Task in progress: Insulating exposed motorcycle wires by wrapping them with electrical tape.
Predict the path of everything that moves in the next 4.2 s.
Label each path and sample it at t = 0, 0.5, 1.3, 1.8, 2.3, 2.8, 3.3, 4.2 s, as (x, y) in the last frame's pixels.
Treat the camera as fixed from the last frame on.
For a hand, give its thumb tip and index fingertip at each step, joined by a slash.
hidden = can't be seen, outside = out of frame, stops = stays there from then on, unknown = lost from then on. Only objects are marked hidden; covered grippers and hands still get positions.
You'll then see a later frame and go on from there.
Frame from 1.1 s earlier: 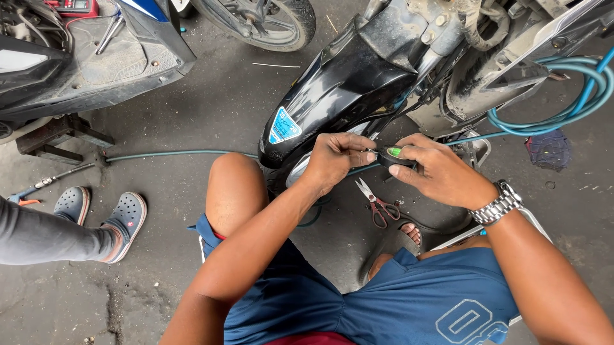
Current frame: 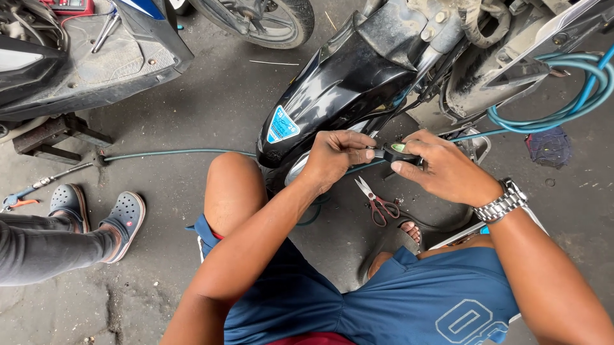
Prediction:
black electrical tape roll with green core: (399, 152) (398, 153) (407, 152) (407, 153) (405, 154) (403, 157) (404, 167) (407, 167)
left hand: (375, 153)/(373, 142) (377, 155)/(373, 141) (368, 149)/(367, 138) (371, 148)/(368, 139) (376, 150)/(376, 142) (379, 155)/(374, 144) (375, 166)/(374, 156) (379, 169)/(378, 157)
right hand: (394, 164)/(407, 167) (392, 166)/(402, 165) (399, 162)/(411, 168) (400, 167)/(412, 171) (397, 165)/(407, 167) (396, 171)/(393, 161) (404, 179)/(404, 176) (407, 176)/(407, 179)

